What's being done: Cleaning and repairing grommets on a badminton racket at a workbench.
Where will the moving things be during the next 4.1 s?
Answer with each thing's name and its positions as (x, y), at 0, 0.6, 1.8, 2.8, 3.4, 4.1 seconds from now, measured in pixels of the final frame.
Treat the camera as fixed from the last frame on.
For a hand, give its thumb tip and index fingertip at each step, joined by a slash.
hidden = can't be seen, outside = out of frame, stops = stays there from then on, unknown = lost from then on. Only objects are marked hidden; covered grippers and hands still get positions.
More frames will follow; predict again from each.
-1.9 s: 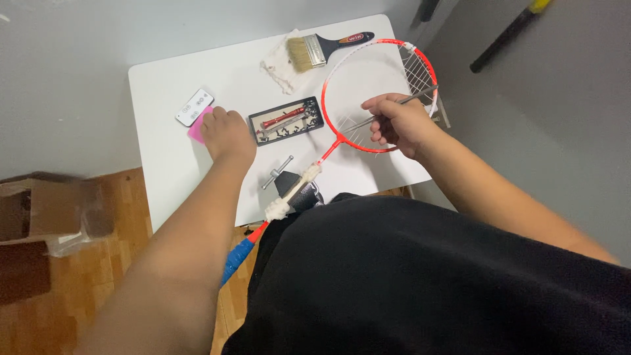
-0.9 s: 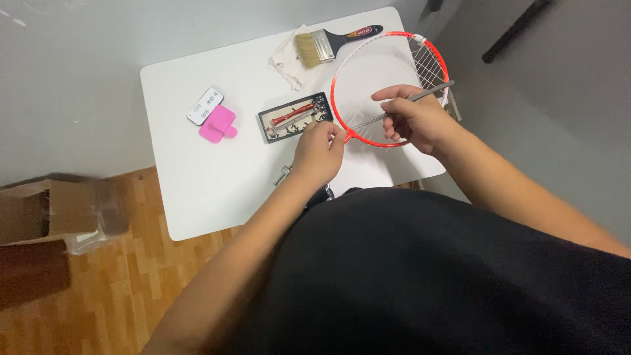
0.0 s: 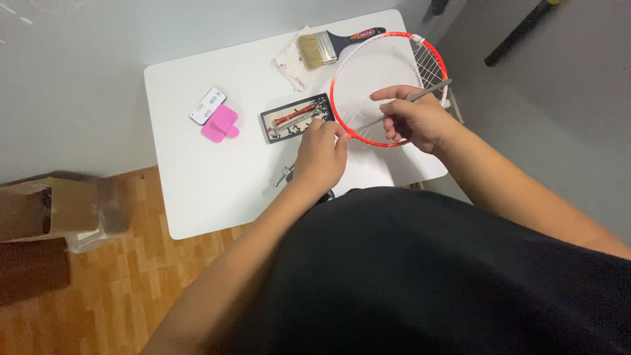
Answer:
metal tweezers: (404, 105) (402, 105) (405, 102) (402, 102) (397, 96) (391, 93)
right hand: (385, 107)/(374, 99) (384, 109)/(373, 100) (388, 107)/(380, 94) (385, 106)/(378, 96) (377, 96)/(382, 99) (367, 92)/(375, 108)

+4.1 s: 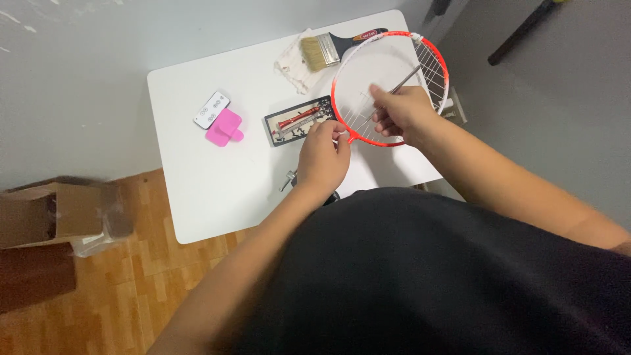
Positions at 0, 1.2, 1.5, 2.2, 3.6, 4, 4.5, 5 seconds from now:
right hand: (368, 93)/(377, 109) (385, 88)/(379, 101) (395, 84)/(388, 98) (392, 85)/(385, 100) stops

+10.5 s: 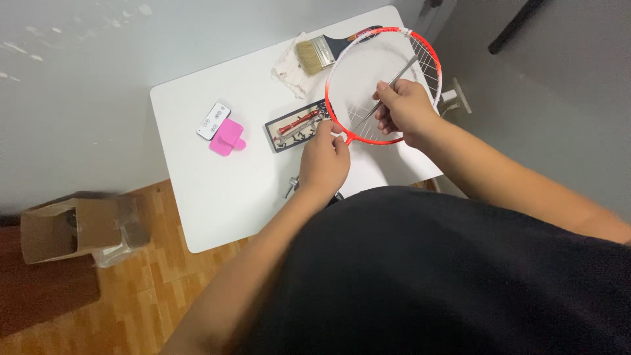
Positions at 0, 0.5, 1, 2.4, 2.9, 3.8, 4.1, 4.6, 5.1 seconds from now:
metal tweezers: (389, 87) (389, 87) (387, 87) (387, 87) (392, 85) (373, 91) (367, 99) (359, 106) (382, 87)
right hand: (380, 83)/(377, 99) (379, 87)/(374, 102) (372, 100)/(371, 106) (372, 98)/(372, 110) (378, 92)/(377, 104) (362, 110)/(362, 109) (357, 117)/(358, 115) (355, 125)/(355, 117) (371, 96)/(368, 103)

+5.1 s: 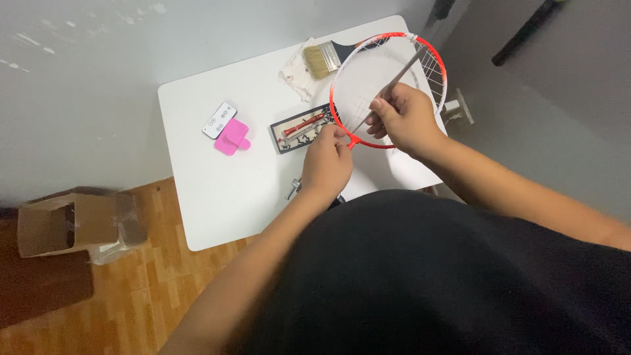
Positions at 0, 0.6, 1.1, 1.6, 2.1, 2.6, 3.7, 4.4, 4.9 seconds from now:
metal tweezers: (387, 90) (372, 100) (361, 107) (373, 95) (370, 99) (366, 101) (402, 84) (410, 55) (292, 76)
right hand: (376, 99)/(373, 105) (362, 118)/(362, 117) (357, 127)/(361, 119) (360, 111)/(366, 114) (361, 119)/(360, 116) (359, 123)/(362, 115) (389, 91)/(387, 99) (397, 59)/(395, 66) (288, 90)/(296, 96)

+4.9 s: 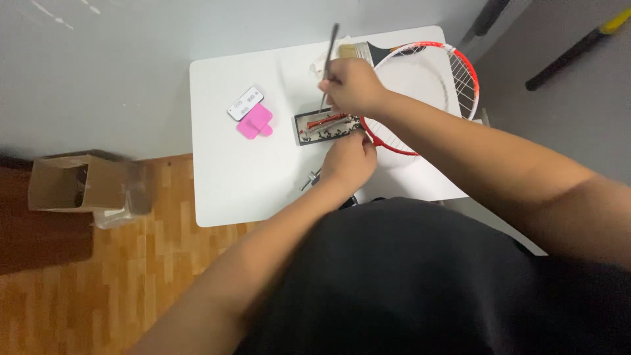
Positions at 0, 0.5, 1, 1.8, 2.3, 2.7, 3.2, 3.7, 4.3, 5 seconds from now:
metal tweezers: (327, 69) (322, 70) (314, 81) (310, 95) stops
left hand: (367, 142)/(367, 144) (369, 143)/(366, 145) (367, 142)/(366, 144) (371, 140)/(365, 155) stops
right hand: (320, 82)/(327, 89) (316, 78)/(321, 84) (307, 97)/(314, 96) (306, 111)/(308, 108) (306, 106)/(311, 101) (307, 110)/(308, 107) (309, 107)/(309, 103) stops

